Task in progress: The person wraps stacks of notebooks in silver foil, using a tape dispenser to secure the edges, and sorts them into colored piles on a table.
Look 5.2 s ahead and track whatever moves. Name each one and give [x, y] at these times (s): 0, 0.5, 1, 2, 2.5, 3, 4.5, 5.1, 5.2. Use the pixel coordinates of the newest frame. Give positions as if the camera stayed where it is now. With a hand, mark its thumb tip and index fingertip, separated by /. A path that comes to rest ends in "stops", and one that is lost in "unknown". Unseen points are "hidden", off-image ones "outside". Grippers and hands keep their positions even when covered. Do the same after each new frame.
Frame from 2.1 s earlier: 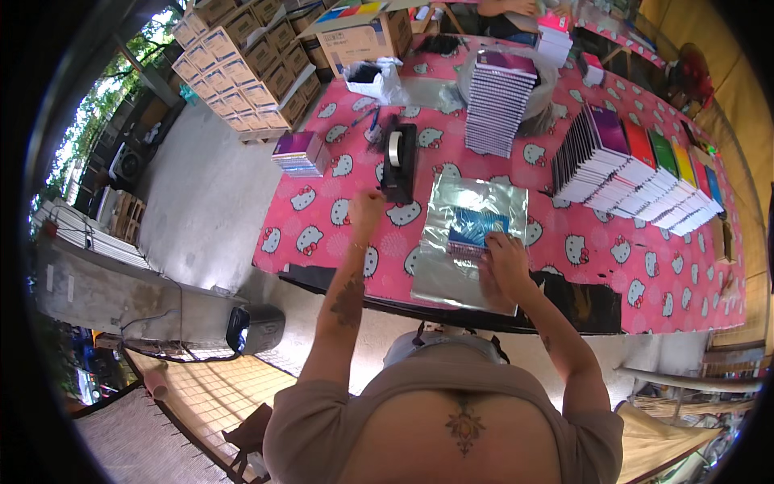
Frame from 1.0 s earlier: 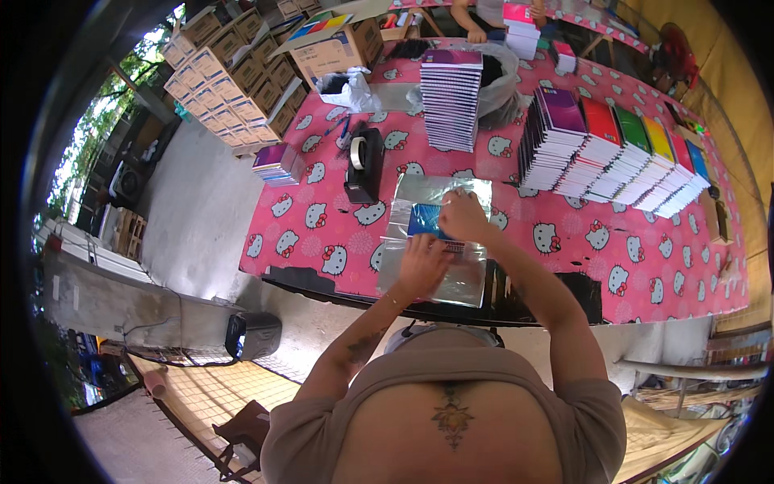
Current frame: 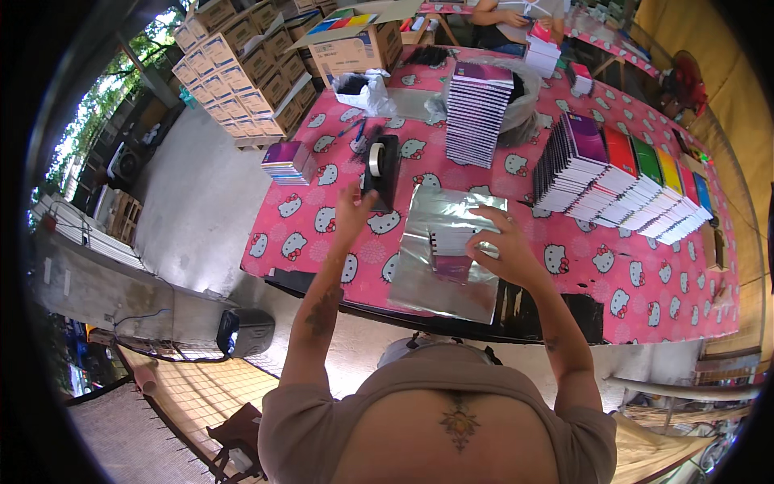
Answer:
left hand: [378, 197]/[366, 183] [365, 200]/[364, 201] [430, 239]/[439, 227] [441, 242]/[447, 225] [452, 247]/[450, 241] [448, 243]/[446, 230] [357, 204]/[355, 205] [456, 227]/[452, 228] [450, 223]/[448, 227]
right hand: [474, 256]/[471, 240] [436, 257]/[434, 236] [429, 264]/[436, 238] [460, 241]/[457, 212] [461, 255]/[460, 237] [458, 260]/[460, 228] [459, 238]/[469, 222] stops

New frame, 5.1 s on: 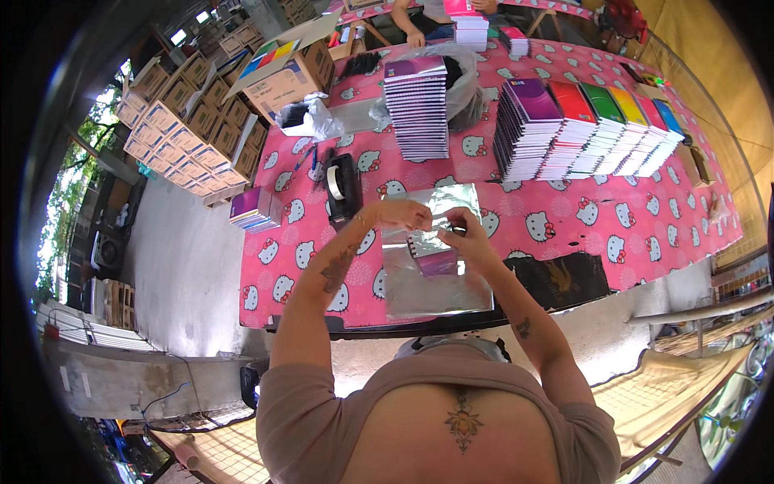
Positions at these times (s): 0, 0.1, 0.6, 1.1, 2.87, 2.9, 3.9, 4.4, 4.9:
left hand: [433, 225]/[430, 227] [427, 222]/[426, 227] [436, 251]/[413, 232] [401, 228]/[399, 218] [452, 234]/[450, 200] [452, 232]/[447, 190] [431, 262]/[433, 235] [438, 243]/[434, 224] [406, 208]/[390, 193]
right hand: [440, 234]/[446, 216] [436, 235]/[444, 217] [452, 259]/[437, 261] [457, 223]/[451, 212] [450, 279]/[441, 258] [450, 279]/[440, 258] [451, 262]/[437, 242] [447, 252]/[451, 228] [451, 239]/[456, 222]

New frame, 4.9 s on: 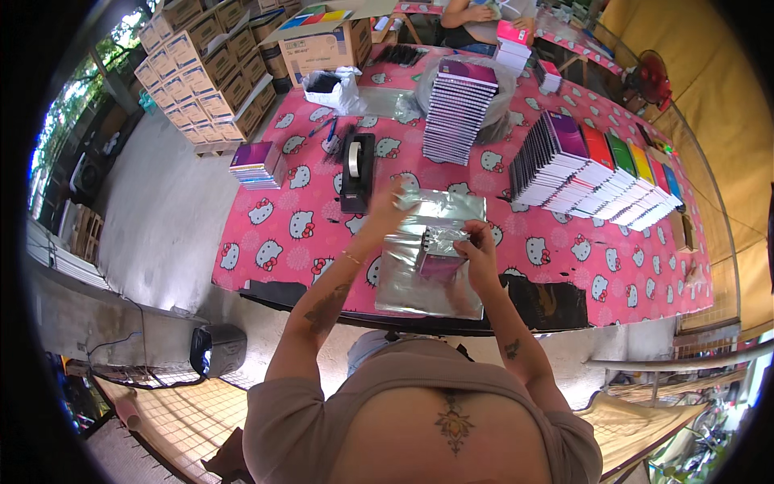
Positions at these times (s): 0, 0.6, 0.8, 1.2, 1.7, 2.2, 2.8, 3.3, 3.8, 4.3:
plastic-wrapped bundle of spiral notebooks: [441, 254] [444, 254] [445, 255] [449, 252] [452, 249] [323, 175] [250, 149] [271, 145] stops
stack of assorted-color spiral notebooks: hidden hidden hidden hidden hidden hidden hidden hidden [670, 182] [578, 275]
left hand: [420, 202]/[405, 183] [341, 208]/[341, 208] [377, 209]/[373, 206] [446, 233]/[438, 223] [450, 264]/[460, 215] [322, 187]/[313, 178] [242, 142]/[250, 164] [414, 114]/[405, 106] [652, 189]/[661, 179] [610, 242]/[618, 237]
right hand: [458, 242]/[466, 227] [455, 244]/[462, 233] [452, 242]/[459, 231] [450, 242]/[459, 229] [459, 245]/[472, 222] [460, 238]/[474, 209] [492, 275]/[495, 264] [616, 244]/[630, 231] [682, 209]/[684, 201] [591, 275]/[590, 262]

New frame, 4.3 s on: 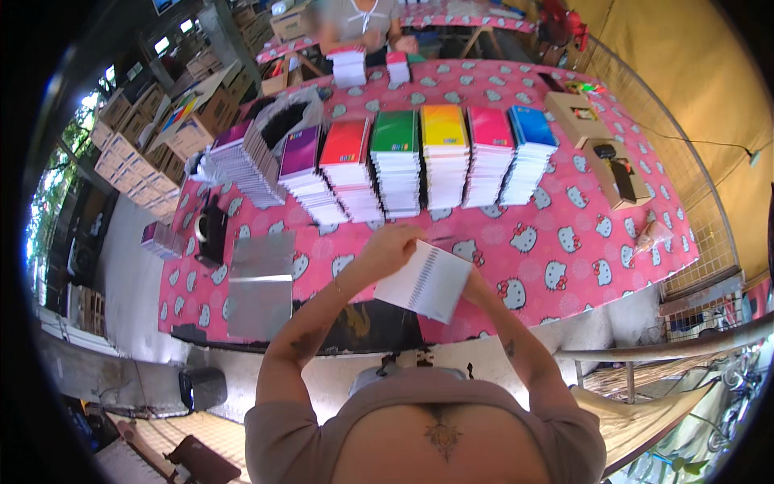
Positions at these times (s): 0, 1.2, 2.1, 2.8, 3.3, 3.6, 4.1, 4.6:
stack of assorted-color spiral notebooks: [423, 281] [419, 288] [420, 286] [415, 286] [416, 285] [419, 284] [413, 289] [305, 310]
left hand: [414, 240]/[424, 231] [399, 305]/[407, 289] [405, 310]/[415, 295] [386, 221]/[380, 210] [295, 164]/[272, 168] [306, 160]/[299, 147] [400, 276]/[391, 258] [295, 329]/[294, 309]
right hand: [443, 277]/[440, 262] [450, 277]/[438, 267] [460, 272]/[450, 258] [421, 299]/[419, 290] [453, 292]/[460, 278] [441, 278]/[450, 264] [430, 273]/[429, 274] [314, 292]/[315, 291]

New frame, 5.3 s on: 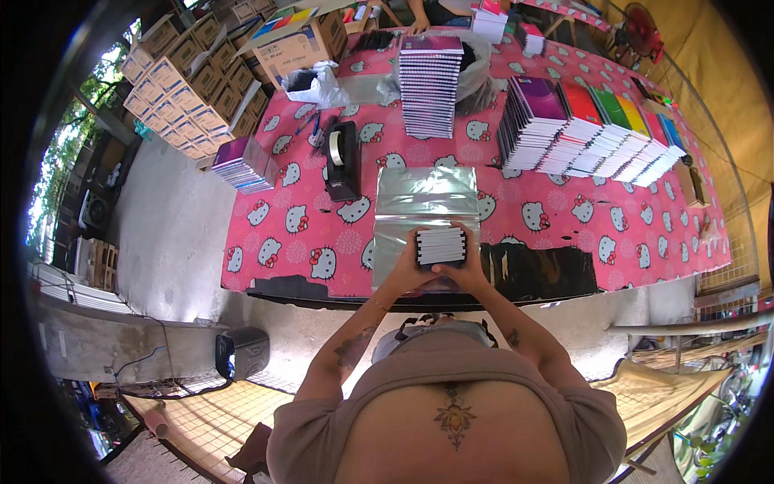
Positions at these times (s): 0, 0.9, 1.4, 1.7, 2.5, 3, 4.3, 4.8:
stack of assorted-color spiral notebooks: [440, 248] [429, 231] [431, 216] stops
shiny clear wrapping sheet: [426, 218] [426, 218] [426, 218] [426, 218] [429, 246] [426, 232] [426, 215] [429, 211]
left hand: [445, 272]/[428, 228] [411, 218]/[402, 235] [407, 197]/[398, 219] [393, 225]/[389, 233] [398, 269]/[397, 265] [385, 210]/[384, 210] [424, 207]/[430, 198] [423, 223]/[430, 208]
right hand: [431, 269]/[453, 225] [450, 228]/[445, 231] [455, 212]/[456, 224] [462, 254]/[466, 247] [461, 271]/[460, 270] [458, 230]/[459, 212] [418, 249]/[417, 226] [432, 244]/[432, 215]

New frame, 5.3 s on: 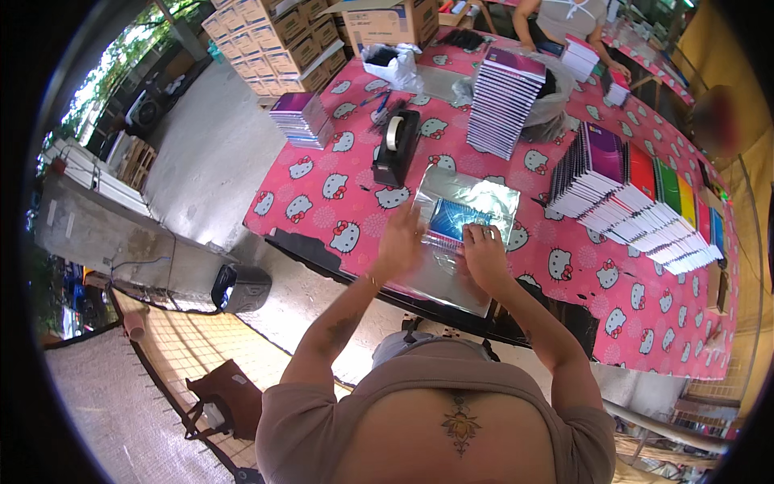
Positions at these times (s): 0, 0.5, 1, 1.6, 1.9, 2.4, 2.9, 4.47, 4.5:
left hand: [418, 226]/[419, 206] [371, 166]/[372, 169] [367, 178]/[370, 180] [453, 229]/[431, 226] [463, 252]/[460, 232] [425, 216]/[428, 201] [380, 175]/[383, 176] [448, 233]/[450, 204] [449, 237]/[452, 207]
right hand: [460, 251]/[467, 227] [459, 254]/[465, 230] [457, 252]/[462, 231] [458, 255]/[465, 234] [458, 217]/[465, 201] [483, 214]/[482, 195] [447, 231]/[450, 215] [466, 238]/[464, 204] [466, 244]/[466, 207]

